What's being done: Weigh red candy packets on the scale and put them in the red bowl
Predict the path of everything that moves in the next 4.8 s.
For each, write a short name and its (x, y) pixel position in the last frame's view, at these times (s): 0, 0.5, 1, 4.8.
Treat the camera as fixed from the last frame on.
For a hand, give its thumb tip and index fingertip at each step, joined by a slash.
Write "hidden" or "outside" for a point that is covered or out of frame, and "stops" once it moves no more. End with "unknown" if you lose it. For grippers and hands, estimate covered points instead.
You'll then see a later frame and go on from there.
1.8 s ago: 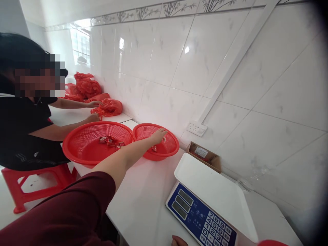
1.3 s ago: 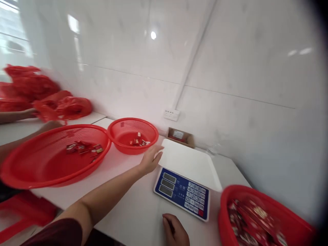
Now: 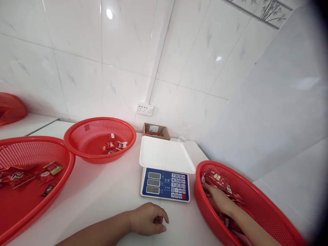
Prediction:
small red candy packet: hidden (230, 187) (204, 158) (163, 151)

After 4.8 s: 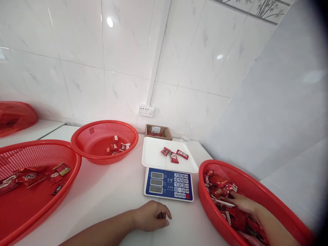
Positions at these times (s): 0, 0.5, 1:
right hand: (222, 198)/(222, 194) (232, 200)/(234, 200) (207, 160)/(210, 160)

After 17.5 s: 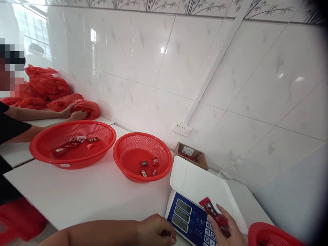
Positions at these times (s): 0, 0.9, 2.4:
red candy packet with dark label: (209, 207) (192, 174) (193, 173)
right hand: (209, 215)/(215, 207) (192, 185)/(192, 180) unknown

